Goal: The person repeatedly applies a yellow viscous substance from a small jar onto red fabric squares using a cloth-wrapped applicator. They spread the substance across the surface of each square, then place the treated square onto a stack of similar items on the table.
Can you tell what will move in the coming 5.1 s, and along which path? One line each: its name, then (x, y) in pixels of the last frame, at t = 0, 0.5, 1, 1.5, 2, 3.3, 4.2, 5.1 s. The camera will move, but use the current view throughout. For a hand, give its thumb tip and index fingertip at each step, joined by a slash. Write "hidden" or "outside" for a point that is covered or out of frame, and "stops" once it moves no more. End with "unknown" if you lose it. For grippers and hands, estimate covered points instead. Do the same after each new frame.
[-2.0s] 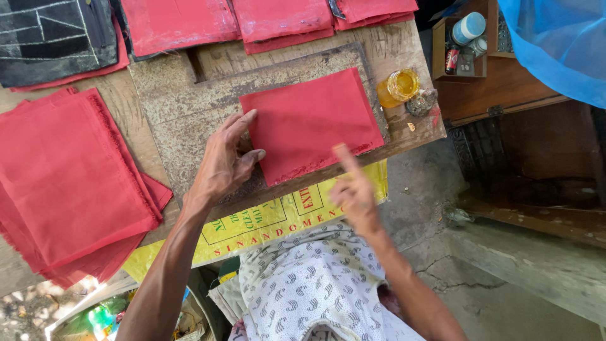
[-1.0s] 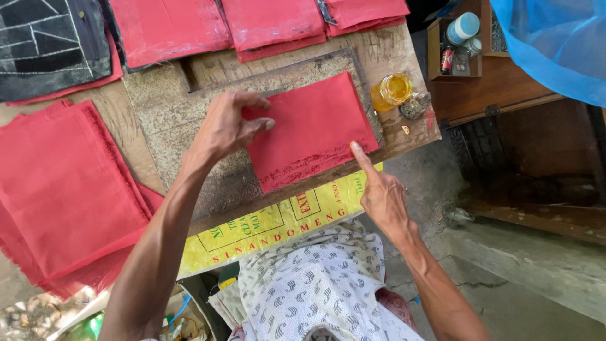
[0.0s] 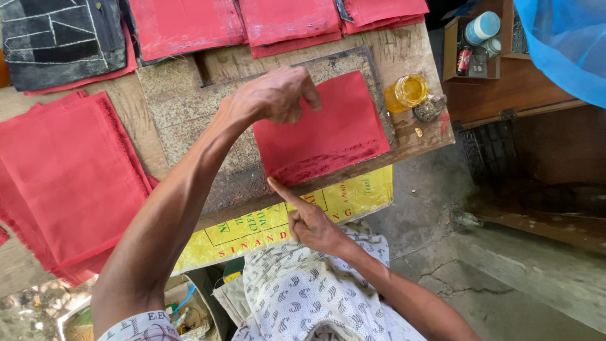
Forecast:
red fabric piece: (321, 128) (378, 76) (319, 102) (317, 101) (317, 101) (317, 101) (323, 108) (331, 116)
left hand: (286, 105)/(314, 109) (390, 98)/(381, 5) (320, 148)/(290, 104) (302, 149)/(289, 105) (303, 154)/(284, 100) (289, 112)/(260, 73) (289, 60)/(296, 16) (301, 87)/(345, 87)
right hand: (300, 231)/(277, 182) (413, 162)/(439, 130) (427, 118)/(408, 91) (441, 110)/(425, 87) (395, 175)/(384, 143) (326, 203)/(309, 156) (387, 187)/(373, 141) (350, 194)/(365, 150)

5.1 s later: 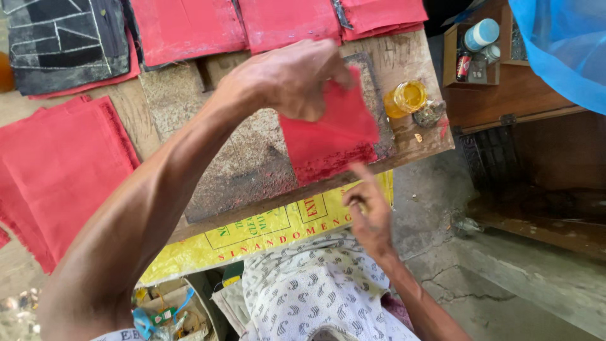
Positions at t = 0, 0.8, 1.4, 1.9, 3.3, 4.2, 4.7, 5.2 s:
red fabric piece: (328, 123) (295, 123) (322, 123) (318, 129) stops
left hand: (298, 94)/(342, 93) (252, 150)/(235, 113) (281, 160)/(265, 109) (278, 168)/(263, 115) (274, 168)/(262, 111) (268, 150)/(259, 110) (268, 147)/(258, 110) (265, 149)/(253, 110)
right hand: (349, 199)/(363, 156) (382, 140)/(401, 116) (392, 141)/(439, 109) (413, 138)/(458, 110) (395, 176)/(383, 150) (346, 203)/(353, 153) (314, 219)/(281, 181) (379, 194)/(368, 150)

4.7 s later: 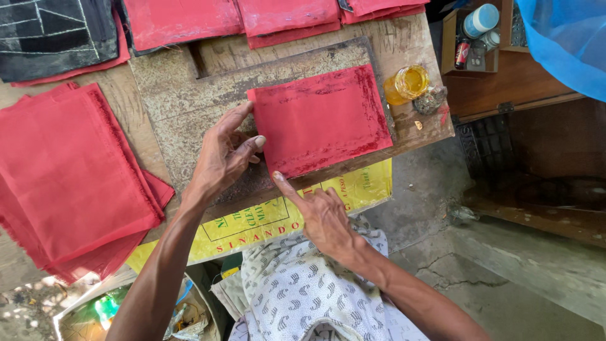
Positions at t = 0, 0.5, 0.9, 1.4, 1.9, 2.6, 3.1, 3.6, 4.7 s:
left hand: (264, 139)/(254, 100) (261, 141)/(249, 101) (263, 137)/(251, 102) (263, 137)/(250, 102) (259, 134)/(249, 103) (257, 134)/(248, 104) (258, 132)/(251, 99) (261, 133)/(255, 103) (282, 103)/(309, 103)
right hand: (311, 212)/(278, 174) (377, 188)/(366, 143) (388, 180)/(366, 143) (372, 184)/(344, 148) (364, 193)/(338, 157) (418, 102)/(420, 94) (341, 199)/(353, 143) (328, 199)/(328, 143) (388, 195)/(368, 152)

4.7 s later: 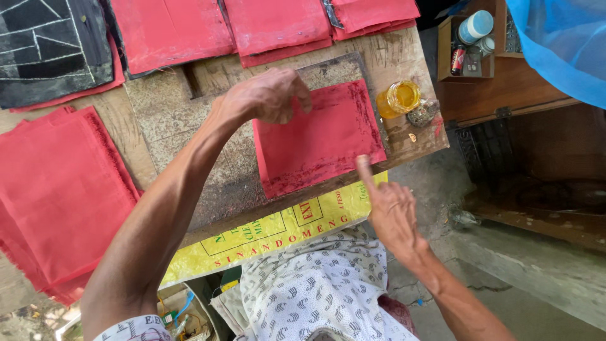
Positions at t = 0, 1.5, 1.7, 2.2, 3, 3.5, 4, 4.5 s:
red fabric piece: (319, 138) (339, 96) (424, 113) (329, 110) (311, 105) stops
left hand: (276, 112)/(302, 112) (354, 140)/(328, 58) (431, 181)/(416, 63) (313, 153)/(286, 97) (297, 148)/(275, 94) (297, 147)/(277, 97) (294, 133)/(282, 98) (295, 133)/(278, 98)
right hand: (384, 200)/(362, 159) (434, 118)/(420, 93) (429, 113)/(428, 91) (437, 115)/(419, 97) (361, 197)/(360, 150) (330, 208)/(320, 164) (350, 196)/(355, 150) (355, 209)/(335, 166)

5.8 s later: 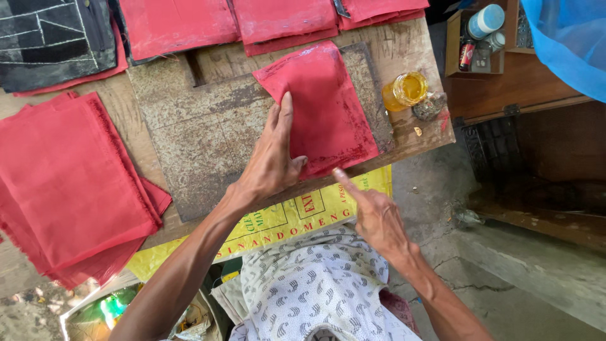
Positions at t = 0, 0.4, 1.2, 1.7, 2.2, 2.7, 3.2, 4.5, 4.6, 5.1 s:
red fabric piece: (319, 111) (321, 110) (324, 127) (259, 84) (46, 117) outside outside (53, 10) stops
red fabric piece: (78, 179) (78, 179) (78, 179) (78, 179) (78, 179) (78, 179) (78, 179) (78, 179) (78, 179) (97, 178)
left hand: (305, 162)/(282, 93) (305, 158)/(285, 96) (296, 90)/(246, 50) (120, 85)/outside outside outside outside (23, 194)/(0, 195) (46, 216)/(24, 218) (63, 219)/(57, 213)
right hand: (365, 204)/(340, 168) (363, 195)/(360, 142) (398, 198)/(388, 195) (340, 41)/(295, 14) outside outside outside (172, 127)/(152, 69) (203, 159)/(189, 107) (236, 170)/(233, 124)

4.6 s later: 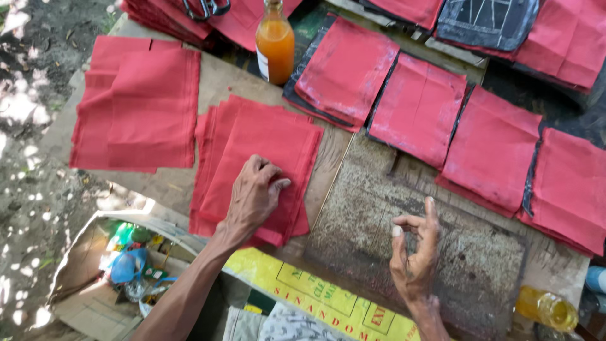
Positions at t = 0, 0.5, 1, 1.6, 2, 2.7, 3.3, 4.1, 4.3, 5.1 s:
red fabric piece: (262, 170) (266, 172) (292, 156) (395, 215) (433, 250) (454, 273) (475, 280) (469, 281) stops
left hand: (286, 180)/(278, 172) (280, 185)/(280, 180) (303, 159)/(304, 174) (352, 327)/(375, 305) outside (415, 242)/(407, 234) (430, 286)/(415, 247) (415, 288)/(426, 249) (411, 290)/(428, 252) (412, 289)/(429, 255)
right hand: (400, 228)/(432, 199) (400, 249)/(431, 224) (415, 253)/(445, 224) (458, 284)/(482, 266) (491, 299)/(552, 300) outside outside outside outside outside/(584, 337)

